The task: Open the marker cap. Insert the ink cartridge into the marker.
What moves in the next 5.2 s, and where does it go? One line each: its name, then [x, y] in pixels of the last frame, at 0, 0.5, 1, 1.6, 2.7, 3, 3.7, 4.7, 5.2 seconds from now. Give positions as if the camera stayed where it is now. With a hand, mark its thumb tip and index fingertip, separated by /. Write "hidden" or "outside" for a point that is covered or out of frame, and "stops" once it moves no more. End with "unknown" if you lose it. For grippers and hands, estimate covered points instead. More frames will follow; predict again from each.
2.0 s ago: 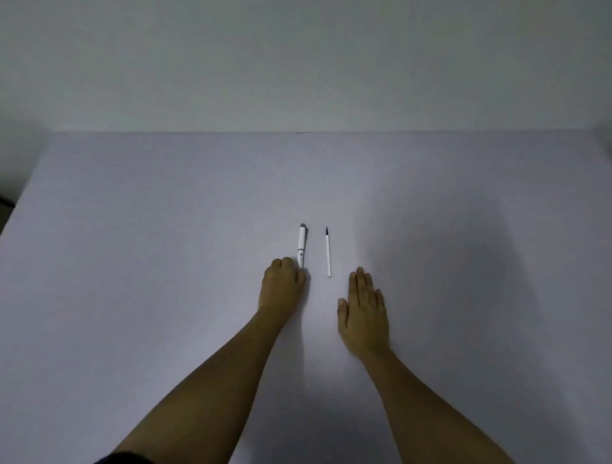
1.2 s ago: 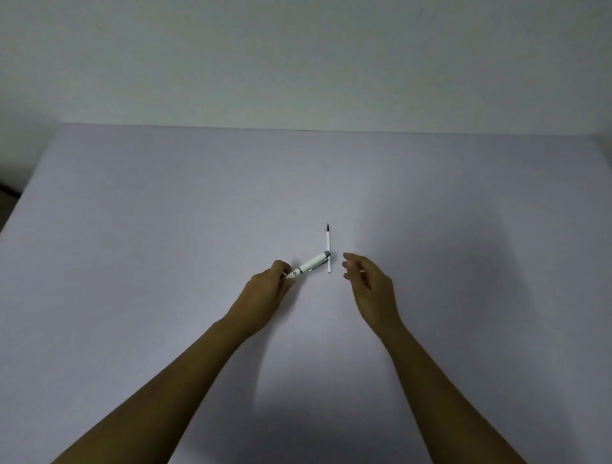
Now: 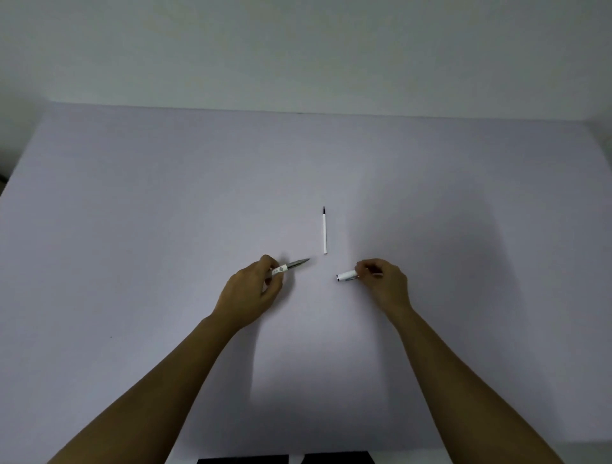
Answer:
white pen barrel: [274, 272] [283, 263] [294, 262] [291, 265] [291, 268] [291, 268] [291, 269] [297, 272] [291, 267]
gray conical pen tip section: [298, 263] [304, 250] [316, 259] [313, 264] [324, 266] [325, 267] [317, 268] [317, 251] [360, 281]
clear ink refill with black and yellow band: hidden hidden hidden hidden hidden hidden hidden [310, 257] [312, 243]
left hand: [281, 271]/[277, 269] [285, 267]/[284, 264] [295, 265]/[291, 259] [290, 263]/[282, 265] [288, 269]/[283, 265] [289, 269]/[283, 264] [289, 272]/[284, 265] [298, 280]/[290, 274] [294, 274]/[285, 270]
right hand: [357, 268]/[357, 266] [353, 264]/[358, 259] [322, 255]/[321, 263] [313, 261]/[311, 263] [315, 270]/[315, 259] [315, 269]/[316, 257] [315, 262]/[319, 259] [320, 246]/[315, 239] [354, 276]/[358, 279]

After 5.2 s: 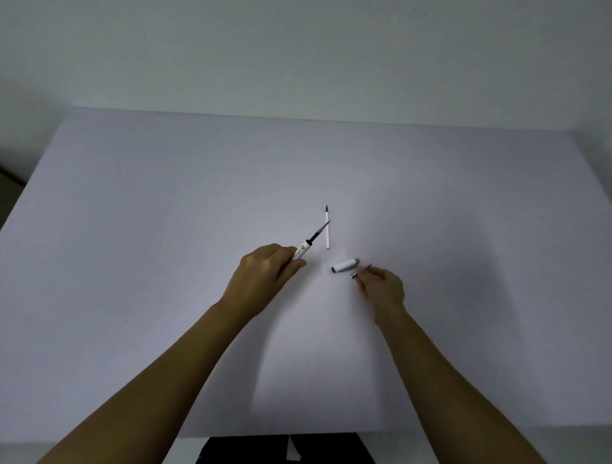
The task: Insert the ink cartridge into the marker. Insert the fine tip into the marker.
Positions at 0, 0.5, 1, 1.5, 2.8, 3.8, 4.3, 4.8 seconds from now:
white pen barrel: [298, 254] [294, 255] [305, 248] [292, 230] [285, 230] [288, 226] [293, 218] [297, 211]
gray conical pen tip section: [361, 272] [346, 271] stops
white ink refill with black tip: [327, 229] [327, 229] [327, 229] [327, 229] [304, 202] [321, 190] stops
clear ink refill with black and yellow band: [318, 232] [315, 234] [323, 225] [335, 204] hidden [339, 205] stops
left hand: [301, 259]/[292, 257] [298, 259]/[290, 260] [309, 253]/[297, 257] [294, 240]/[284, 248] [287, 235]/[276, 244] [288, 231]/[284, 234] [292, 225]/[287, 226] [292, 221]/[286, 222]
right hand: [355, 268]/[358, 271] [346, 264]/[350, 276] [327, 226]/[321, 220] [336, 206]/[341, 208] [306, 199]/[304, 196] [328, 185]/[327, 178] [321, 191]/[318, 185] [354, 192]/[347, 199]

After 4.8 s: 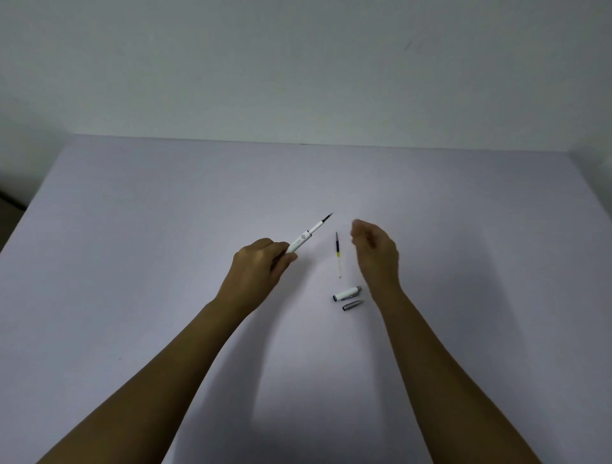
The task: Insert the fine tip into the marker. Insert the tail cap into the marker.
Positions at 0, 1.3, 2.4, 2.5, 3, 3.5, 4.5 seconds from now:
white pen barrel: [296, 244] [301, 259] [301, 264] [301, 264] [299, 259] [299, 257] [300, 249]
gray conical pen tip section: [353, 305] [367, 239] [348, 243] [343, 247] [326, 255] [327, 257] [326, 246]
white ink refill with black tip: [317, 226] [326, 246] [325, 255] [324, 256] hidden hidden hidden
left hand: [291, 254]/[286, 255] [297, 267]/[294, 268] [296, 271]/[293, 273] [294, 271]/[289, 272] [289, 265]/[290, 262] [294, 258]/[294, 256] [290, 252]/[290, 250]
right hand: [355, 223]/[348, 229] [377, 238]/[382, 232] [360, 239]/[362, 231] [355, 242]/[356, 235] [338, 255]/[336, 249] [337, 250]/[332, 258] [332, 237]/[332, 249]

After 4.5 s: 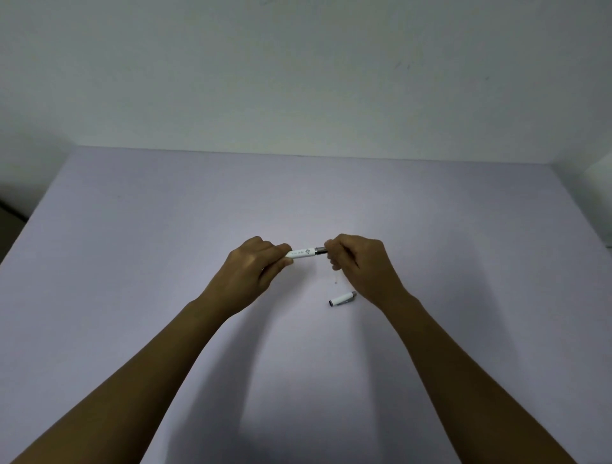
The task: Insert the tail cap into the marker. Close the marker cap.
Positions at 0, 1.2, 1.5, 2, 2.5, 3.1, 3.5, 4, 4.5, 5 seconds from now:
white pen cap with clip: [342, 299] [342, 299] [342, 299] [342, 299] [342, 299] [342, 299] [342, 299] [342, 299] [343, 301] [349, 236]
left hand: [289, 256]/[289, 255] [291, 257]/[290, 256] [293, 258]/[291, 256] [294, 258]/[291, 258] [294, 260]/[290, 258] [297, 256]/[292, 254] [295, 259]/[290, 255] [283, 254]/[280, 253] [280, 261]/[277, 261] [279, 260]/[276, 261]
right hand: [328, 243]/[329, 254] [330, 241]/[331, 251] [326, 246]/[326, 251] [328, 245]/[328, 250] [331, 248]/[332, 252] [333, 240]/[334, 254] [327, 252]/[329, 253] [355, 262]/[358, 266] [346, 290]/[350, 294] [358, 227]/[355, 228]

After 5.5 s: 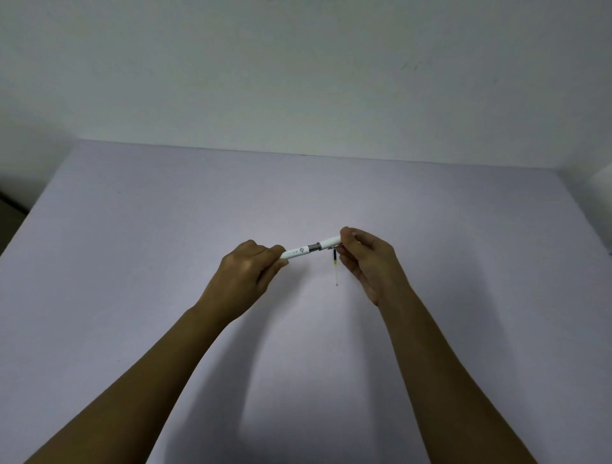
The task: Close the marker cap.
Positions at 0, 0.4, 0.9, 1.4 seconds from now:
white pen barrel: [293, 254] [300, 254] [306, 266] [308, 267]
white pen cap with clip: [333, 242] [325, 242] [310, 245] [310, 245]
left hand: [285, 258]/[281, 259] [293, 263]/[281, 272] [307, 270]/[301, 281] [315, 275]/[306, 281]
right hand: [342, 229]/[341, 230] [332, 227]/[328, 229] [347, 296]/[355, 281] [345, 300]/[356, 282]

